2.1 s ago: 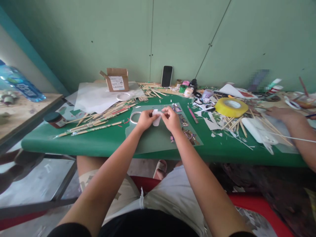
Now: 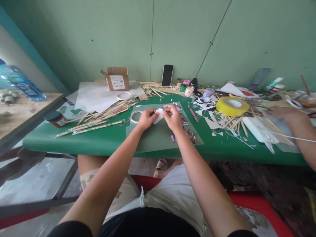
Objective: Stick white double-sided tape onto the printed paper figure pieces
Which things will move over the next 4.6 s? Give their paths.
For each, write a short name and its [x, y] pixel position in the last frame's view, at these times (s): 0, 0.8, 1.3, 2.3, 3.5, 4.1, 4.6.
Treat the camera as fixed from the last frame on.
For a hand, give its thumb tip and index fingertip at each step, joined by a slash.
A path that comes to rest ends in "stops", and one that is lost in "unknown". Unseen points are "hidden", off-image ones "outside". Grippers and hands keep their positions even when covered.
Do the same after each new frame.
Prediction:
right hand: [162, 112]/[162, 110] [162, 114]/[161, 115] [165, 113]/[162, 112] [162, 114]/[160, 117] [165, 110]/[165, 114] [170, 110]/[168, 110] [162, 114]/[162, 118]

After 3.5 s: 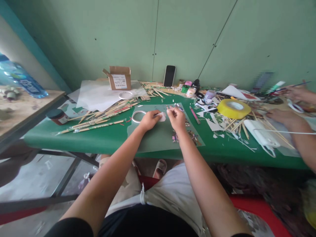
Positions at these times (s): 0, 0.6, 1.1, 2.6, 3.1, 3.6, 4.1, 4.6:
right hand: [167, 111]/[166, 114] [172, 110]/[170, 111] [163, 114]/[163, 118] [163, 115]/[162, 117] [163, 114]/[163, 115] [171, 111]/[170, 112] [159, 115]/[164, 121] [159, 116]/[164, 120]

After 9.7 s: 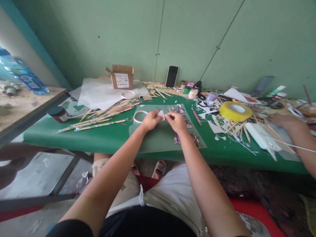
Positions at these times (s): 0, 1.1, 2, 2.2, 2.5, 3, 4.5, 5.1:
printed paper figure piece with white back: [161, 115] [161, 117] [162, 117] [162, 117] [162, 117] [162, 118] [193, 101] [191, 114]
left hand: [162, 117]/[159, 119] [162, 117]/[161, 119] [162, 116]/[161, 118] [162, 116]/[161, 118] [162, 117]/[162, 118] [162, 116]/[160, 119] [154, 116]/[157, 114] [158, 125]/[164, 124]
right hand: [165, 115]/[165, 119] [169, 113]/[170, 116] [172, 109]/[173, 114] [172, 110]/[174, 114] [168, 112]/[166, 112] [164, 114]/[166, 116] [197, 101]/[202, 99] [195, 111]/[198, 112]

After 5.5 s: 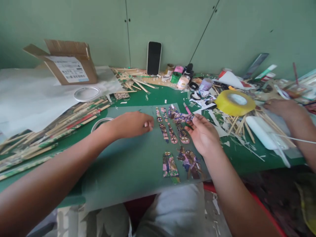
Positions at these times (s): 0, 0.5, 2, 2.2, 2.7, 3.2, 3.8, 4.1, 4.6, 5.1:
printed paper figure piece with white back: [184, 118] [158, 136] [172, 114] [175, 115] [198, 121] [163, 133] [156, 131] stops
left hand: [148, 128]/[150, 129] [145, 119]/[147, 120] [150, 125]/[157, 119] [152, 131]/[158, 124] [149, 129]/[154, 118] [152, 119]/[153, 123] [138, 120]/[146, 113] [141, 120]/[146, 116] [141, 121]/[147, 118] [141, 121]/[147, 119]
right hand: [192, 117]/[195, 117] [156, 124]/[155, 125] [178, 105]/[178, 110] [180, 105]/[181, 110] [200, 112]/[201, 114] [174, 125]/[175, 129] [151, 119]/[155, 124] stops

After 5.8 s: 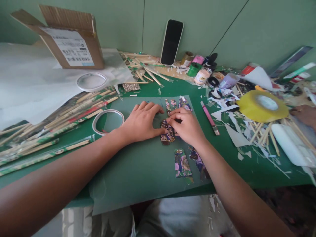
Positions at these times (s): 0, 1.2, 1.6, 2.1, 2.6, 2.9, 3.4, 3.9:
left hand: [164, 129]/[161, 115] [161, 126]/[164, 124] [161, 125]/[161, 124] [162, 126]/[164, 125] [163, 129]/[165, 126] [161, 132]/[169, 134] [165, 208]/[179, 167] [151, 193]/[167, 177]
right hand: [166, 118]/[168, 124] [172, 152]/[168, 136] [162, 160]/[162, 139] [159, 162]/[158, 144] [163, 162]/[159, 144] [167, 161]/[157, 150] [185, 119]/[177, 109] [177, 115]/[176, 101]

